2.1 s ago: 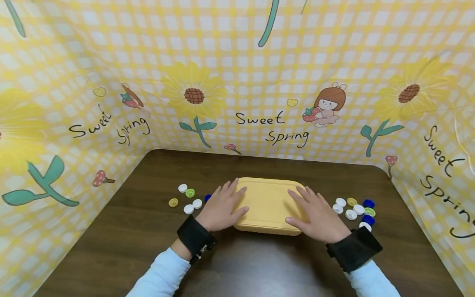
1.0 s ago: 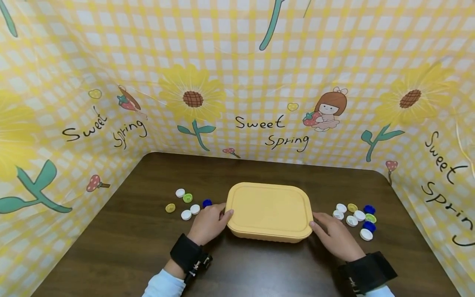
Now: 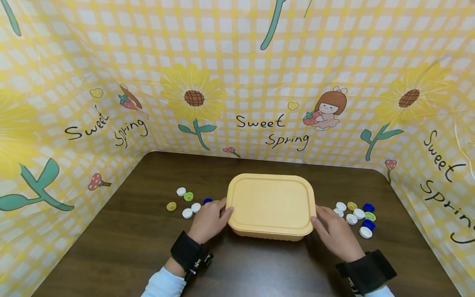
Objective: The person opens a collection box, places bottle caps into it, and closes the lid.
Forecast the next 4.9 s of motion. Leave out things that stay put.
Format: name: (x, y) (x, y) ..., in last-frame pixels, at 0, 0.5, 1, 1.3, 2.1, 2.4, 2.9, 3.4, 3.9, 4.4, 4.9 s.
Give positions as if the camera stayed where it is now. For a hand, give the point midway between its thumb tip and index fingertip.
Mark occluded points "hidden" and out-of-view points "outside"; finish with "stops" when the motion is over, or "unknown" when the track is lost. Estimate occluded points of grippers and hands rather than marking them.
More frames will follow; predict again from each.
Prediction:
yellow plastic lid: (271, 203) (274, 204) (278, 252) (276, 273) (269, 275) stops
left hand: (225, 206) (219, 204) (213, 238) (214, 258) (213, 265) (212, 266) (215, 259) (222, 212) (227, 203) stops
right hand: (304, 209) (313, 217) (319, 249) (316, 267) (309, 276) (306, 279) (310, 275) (313, 233) (307, 216) (319, 213) (363, 199)

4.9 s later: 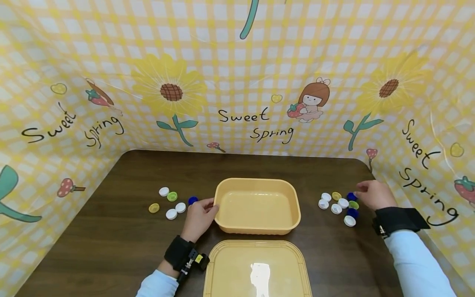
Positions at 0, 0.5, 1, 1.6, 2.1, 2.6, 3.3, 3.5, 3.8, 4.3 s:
blue bottle cap: (352, 196) (350, 195) (352, 194) (320, 167) (257, 180) (232, 196) (228, 199) stops
right hand: (346, 190) (341, 197) (342, 196) (307, 167) (246, 184) (224, 201) (217, 202) (217, 202) (226, 199) (265, 181)

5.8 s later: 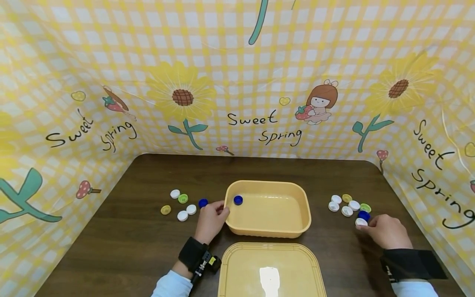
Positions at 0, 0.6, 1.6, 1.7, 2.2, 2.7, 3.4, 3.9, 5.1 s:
white bottle cap: (361, 223) (359, 222) (350, 204) (343, 198) (293, 183) (257, 192) (246, 200) stops
right hand: (354, 229) (352, 226) (342, 209) (335, 203) (284, 184) (255, 192) (241, 199) (240, 199) (310, 187)

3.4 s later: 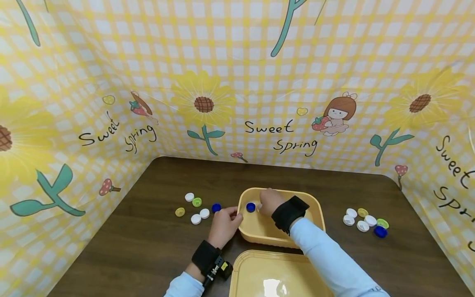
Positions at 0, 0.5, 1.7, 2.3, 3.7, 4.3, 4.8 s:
blue bottle cap: (380, 232) (380, 232) (380, 232) (380, 232) (378, 226) (376, 217) (350, 198)
right hand: (254, 206) (254, 205) (325, 197) (368, 223) (370, 229) (367, 222) (340, 201)

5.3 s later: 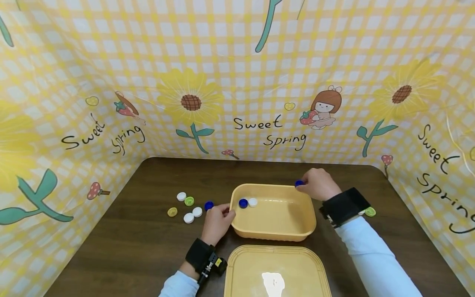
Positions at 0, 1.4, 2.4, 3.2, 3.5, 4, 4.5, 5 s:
blue bottle cap: (300, 184) (263, 200) stops
right hand: (292, 189) (257, 198) (256, 201) (278, 189) (309, 183) (355, 196) (364, 205) (361, 208)

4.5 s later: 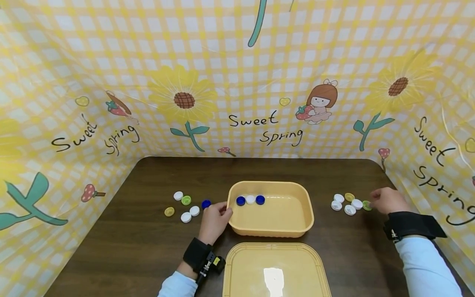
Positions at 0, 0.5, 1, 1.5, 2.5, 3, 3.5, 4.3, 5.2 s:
green bottle cap: (367, 205) (366, 205) (366, 203) (366, 204) (364, 191) (342, 177) (319, 174) (281, 184) (268, 199)
right hand: (361, 200) (358, 202) (357, 204) (357, 205) (355, 192) (330, 178) (307, 175) (271, 185) (265, 199)

